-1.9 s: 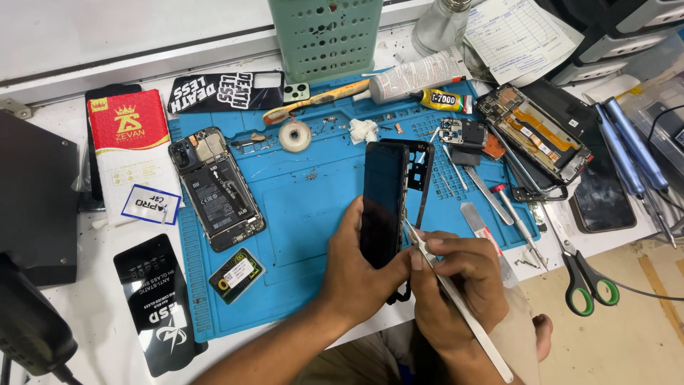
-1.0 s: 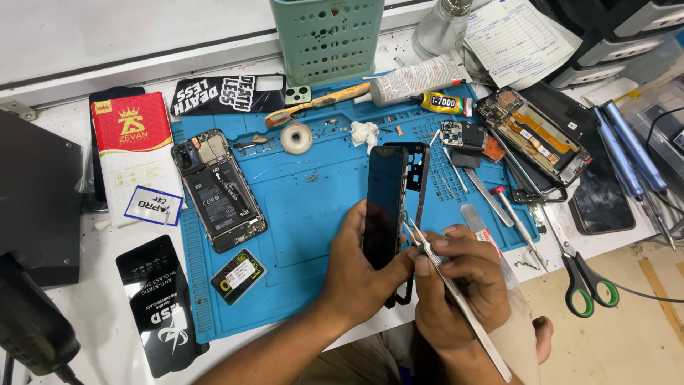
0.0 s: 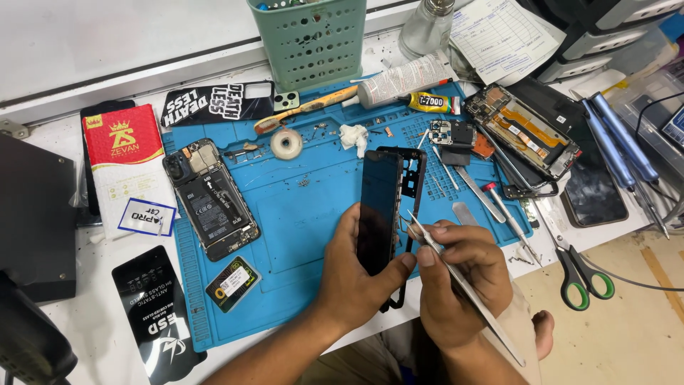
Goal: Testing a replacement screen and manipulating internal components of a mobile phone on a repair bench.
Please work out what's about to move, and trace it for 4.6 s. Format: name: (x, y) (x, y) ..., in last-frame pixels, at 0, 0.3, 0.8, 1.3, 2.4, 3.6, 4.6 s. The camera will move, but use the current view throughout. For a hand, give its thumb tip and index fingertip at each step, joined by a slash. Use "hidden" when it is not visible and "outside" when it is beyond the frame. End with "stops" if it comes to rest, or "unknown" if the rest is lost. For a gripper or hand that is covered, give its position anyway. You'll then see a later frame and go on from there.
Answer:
black phone with loose frame: (386, 220) (389, 220) (390, 220) (379, 223) (372, 217) stops
long metal tweezers: (463, 286) (477, 283) (594, 280) (460, 219) (460, 232) stops
blue rotary grinding pen: (626, 138) (626, 138) (626, 138) (626, 138) (626, 138) (631, 136) outside
left hand: (414, 251)/(387, 225) (415, 257)/(390, 228) (400, 249)/(386, 221) (392, 246)/(387, 207) (378, 236)/(388, 204) (378, 240)/(387, 215) (379, 240)/(390, 208)
right hand: (431, 250)/(448, 257) (440, 248)/(459, 255) (549, 245)/(578, 236) (453, 239)/(466, 215) outside/(654, 158) (631, 152)/(656, 178) outside

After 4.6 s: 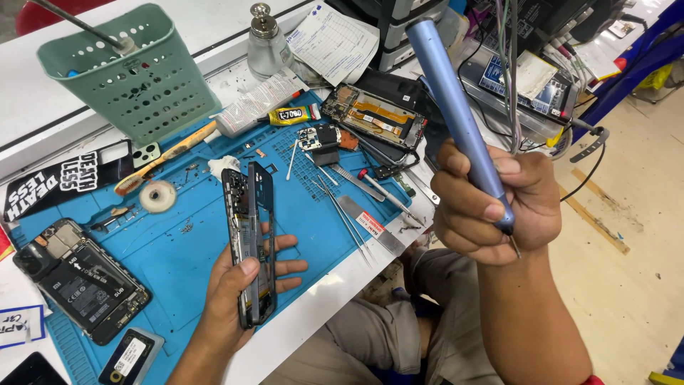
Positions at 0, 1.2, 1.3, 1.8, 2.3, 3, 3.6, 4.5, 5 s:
black phone with loose frame: (250, 243) (253, 242) (252, 242) (247, 242) (248, 243) (247, 244) (267, 232) (275, 238) (276, 237)
blue rotary grinding pen: (463, 128) (449, 156) (451, 158) (445, 172) (461, 164) (459, 170) (468, 170) (474, 165) (465, 130)
left hand: (254, 259)/(270, 225) (258, 260)/(270, 233) (256, 260)/(269, 233) (250, 261)/(267, 234) (252, 261)/(267, 234) (252, 262)/(267, 230) (278, 279)/(229, 220) (285, 279)/(245, 226) (291, 272)/(242, 227)
right hand: (500, 170)/(465, 174) (500, 188)/(453, 210) (488, 178)/(439, 176) (458, 184)/(437, 170) (467, 181)/(456, 163) (470, 186)/(457, 168) (477, 185)/(464, 168) (471, 183)/(461, 165) (450, 146)/(447, 129)

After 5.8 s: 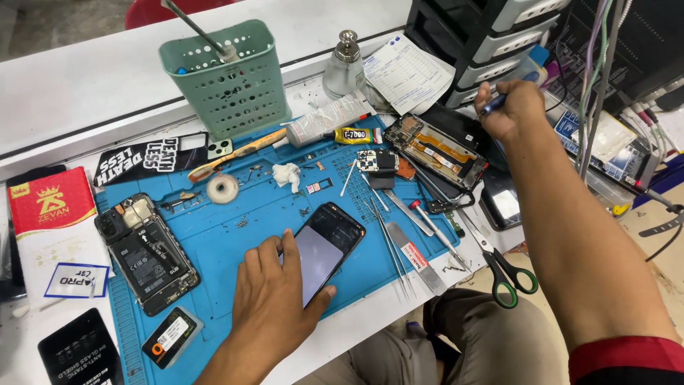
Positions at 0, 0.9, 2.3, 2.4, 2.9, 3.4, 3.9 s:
blue rotary grinding pen: (507, 95) (518, 113) (524, 120) (527, 118) (518, 110) (510, 111) (503, 112)
gray plastic drawer: (479, 93) (503, 100) (505, 108) (504, 104) (503, 100) (501, 97) (486, 99)
right hand: (500, 92)/(504, 85) (511, 109)/(521, 106) (517, 116)/(521, 112) (517, 115)/(524, 112) (509, 111)/(512, 104) (506, 107)/(502, 104) (497, 107)/(496, 101)

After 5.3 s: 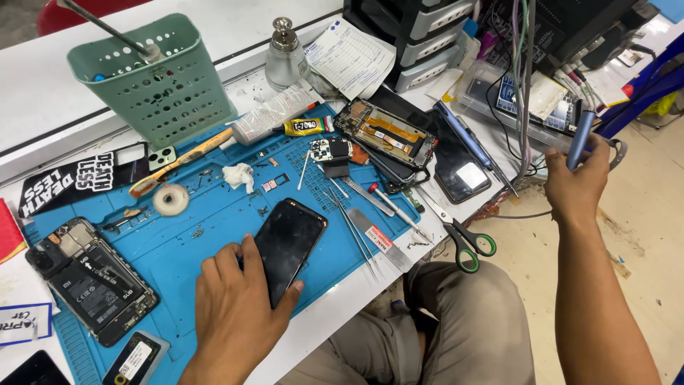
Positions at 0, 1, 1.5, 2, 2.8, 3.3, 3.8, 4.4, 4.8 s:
black phone with loose frame: (285, 248) (255, 243) (261, 244) (264, 228) (266, 234) (267, 246) (254, 246) (258, 250) (260, 252)
blue rotary grinding pen: (577, 150) (458, 222) (342, 275) (316, 267) (323, 257) (345, 241) (374, 245) (407, 223) (390, 263)
left hand: (300, 283)/(248, 237) (244, 262)/(278, 235) (279, 281)/(246, 238) (280, 283)/(226, 237) (290, 291)/(235, 224) (287, 278)/(268, 237) (276, 272)/(265, 233) (276, 277)/(273, 236) (280, 278)/(276, 236)
right hand: (554, 148)/(581, 136) (473, 206)/(440, 209) (311, 274)/(310, 253) (289, 271)/(302, 263) (286, 264)/(301, 252) (347, 212)/(319, 205) (383, 221)/(357, 217) (423, 201)/(408, 189) (411, 230)/(372, 248)

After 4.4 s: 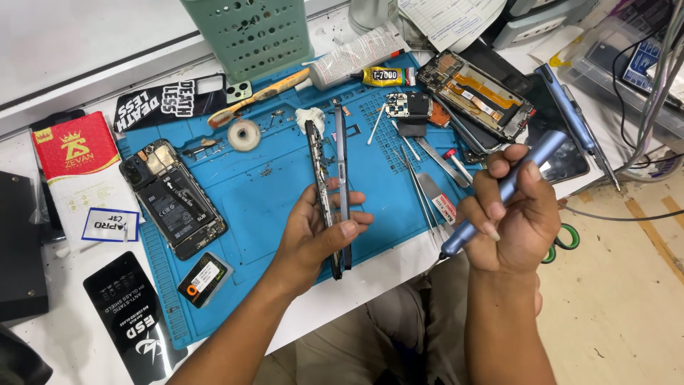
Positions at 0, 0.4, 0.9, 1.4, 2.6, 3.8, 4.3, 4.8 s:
black phone with loose frame: (332, 196) (335, 198) (338, 199) (353, 207) (359, 210) (364, 213) stops
blue rotary grinding pen: (502, 194) (489, 231) (490, 237) (518, 236) (475, 260) (475, 261) (459, 267) (466, 268)
left hand: (351, 225)/(346, 184) (355, 227)/(349, 185) (361, 238)/(346, 186) (367, 249)/(354, 204) (376, 260)/(354, 210) (373, 261)/(359, 205) stops
right hand: (528, 171)/(513, 155) (519, 200)/(475, 212) (522, 197)/(489, 210) (546, 184)/(522, 202) (455, 264)/(451, 234) (422, 250)/(432, 233) (412, 251)/(423, 238) (415, 251)/(428, 240)

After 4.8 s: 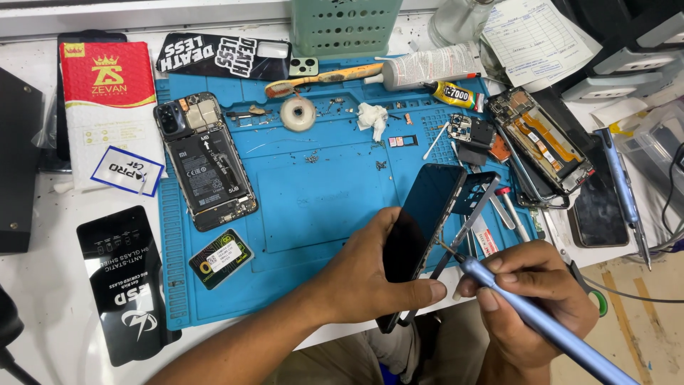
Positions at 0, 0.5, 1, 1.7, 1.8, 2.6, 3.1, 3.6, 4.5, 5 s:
blue rotary grinding pen: (547, 326) (546, 329) (546, 328) (549, 330) (549, 328) (550, 332) (564, 340) (568, 344) (559, 344) (559, 343)
left hand: (441, 289)/(422, 228) (436, 292)/(428, 241) (433, 293)/(423, 246) (434, 293)/(426, 242) (434, 293)/(422, 247) (437, 292)/(428, 246) (442, 293)/(428, 251) (442, 295)/(427, 253) (440, 296)/(429, 240) (439, 295)/(427, 235)

